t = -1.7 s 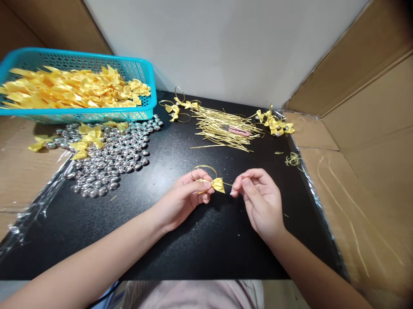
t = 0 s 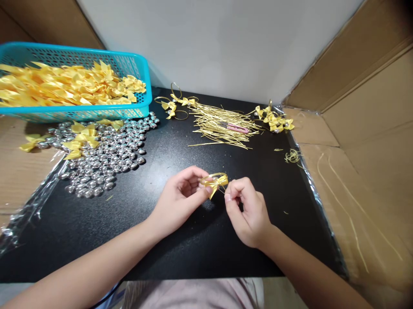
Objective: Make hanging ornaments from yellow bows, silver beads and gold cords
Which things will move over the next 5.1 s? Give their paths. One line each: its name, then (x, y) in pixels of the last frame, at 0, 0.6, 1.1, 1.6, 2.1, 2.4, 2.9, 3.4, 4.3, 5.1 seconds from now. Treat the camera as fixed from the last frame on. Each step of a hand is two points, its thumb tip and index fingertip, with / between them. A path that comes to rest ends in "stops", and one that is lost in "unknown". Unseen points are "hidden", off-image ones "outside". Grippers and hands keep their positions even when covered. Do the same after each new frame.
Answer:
left hand: (215, 190)/(211, 186) (217, 188)/(210, 185) (218, 190)/(211, 183) (217, 188)/(207, 189) (218, 187)/(203, 190) (220, 189)/(203, 191) (222, 190)/(203, 192) (221, 192)/(202, 193) (213, 190)/(210, 195) (210, 186)/(208, 196)
right hand: (229, 198)/(232, 203) (227, 194)/(231, 200) (229, 190)/(238, 198) (228, 189)/(238, 196) (229, 188)/(239, 197) (229, 190)/(239, 197) (230, 191)/(239, 198) (228, 190)/(238, 196) (224, 191)/(231, 198) (229, 189)/(239, 197)

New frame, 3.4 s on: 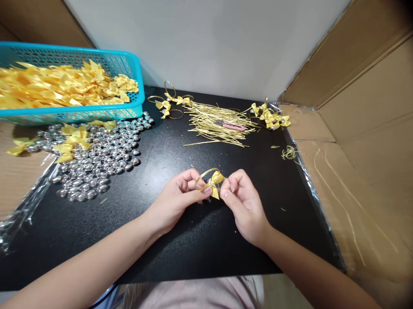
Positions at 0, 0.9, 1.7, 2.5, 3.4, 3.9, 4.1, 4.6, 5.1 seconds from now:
left hand: (216, 191)/(197, 193) (209, 189)/(206, 194) (205, 185)/(204, 196) (206, 188)/(207, 196) (207, 190)/(207, 196) (207, 189)/(207, 197) (208, 189)/(207, 197) (209, 191)/(206, 199) (212, 195)/(210, 203)
right hand: (224, 189)/(234, 195) (220, 190)/(227, 197) (224, 188)/(234, 196) (225, 195)/(231, 204) (225, 194)/(230, 204) (225, 194)/(230, 204) (224, 194)/(229, 203) (225, 193)/(230, 203) (226, 198)/(228, 204)

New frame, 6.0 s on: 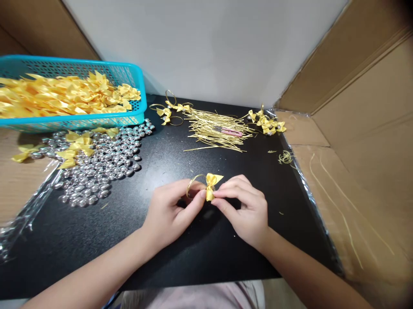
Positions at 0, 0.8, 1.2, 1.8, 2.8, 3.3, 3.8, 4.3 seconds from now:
yellow bow ornament with gold loop, cord and silver bead: (211, 185) (215, 194) (215, 203) (213, 199) (217, 200) (218, 201) (219, 208) (219, 208)
left hand: (204, 193)/(206, 199) (216, 204)/(206, 206) (214, 203)/(213, 203) (214, 197)/(210, 201) (216, 202)/(212, 199) (217, 206)/(212, 206) (216, 211)/(210, 213) (217, 210)/(210, 213)
right hand: (212, 198)/(213, 200) (211, 212)/(224, 197) (211, 196)/(210, 199) (215, 186)/(216, 185) (217, 192)/(220, 187) (216, 194)/(221, 187) (221, 185)/(227, 181) (231, 176)/(235, 173)

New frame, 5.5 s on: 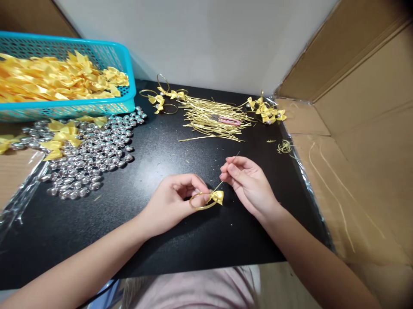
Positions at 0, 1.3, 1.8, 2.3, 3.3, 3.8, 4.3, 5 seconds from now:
yellow bow ornament with gold loop, cord and silver bead: (215, 198) (206, 182) (208, 180) (207, 182) (204, 179) (195, 168) (200, 170) (203, 181)
left hand: (214, 199)/(207, 201) (208, 187)/(202, 191) (205, 186)/(202, 188) (205, 189)/(202, 188) (201, 183)/(196, 186) (194, 174)/(188, 176) (192, 177)/(192, 183) (200, 185)/(198, 189)
right hand: (227, 165)/(228, 163) (212, 180)/(212, 187) (216, 182)/(214, 181) (217, 187)/(213, 189) (210, 186)/(210, 190) (216, 186)/(215, 190) (208, 190)/(205, 194) (202, 192)/(200, 191)

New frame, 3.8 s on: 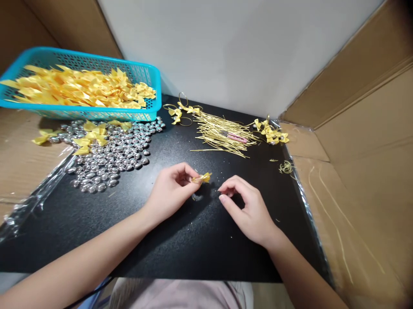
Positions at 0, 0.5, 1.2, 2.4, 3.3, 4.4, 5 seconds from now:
yellow bow ornament with gold loop, cord and silver bead: (205, 178) (209, 179) (211, 190) (214, 190) (213, 179) stops
left hand: (204, 182)/(198, 184) (201, 185)/(201, 191) (207, 194)/(205, 197) (208, 190)/(206, 193) (202, 183)/(202, 184) (205, 187)/(208, 191) (203, 183)/(202, 185)
right hand: (222, 196)/(221, 199) (214, 199)/(211, 203) (209, 201)/(208, 199) (219, 200)/(222, 202) (228, 181)/(224, 177) (224, 177)/(219, 178) (230, 181)/(227, 181)

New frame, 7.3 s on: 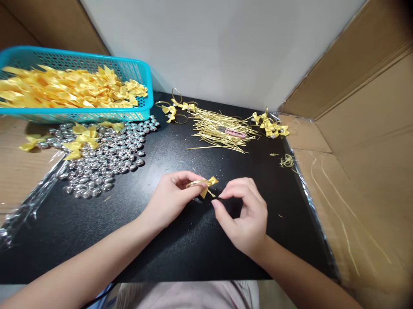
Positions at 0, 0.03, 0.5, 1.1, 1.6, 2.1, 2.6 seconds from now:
right hand: (219, 198)/(221, 200) (218, 198)/(221, 201) (217, 191)/(213, 195) (217, 191)/(212, 194) (210, 203)/(209, 206) (213, 191)/(214, 197) (215, 190)/(214, 196)

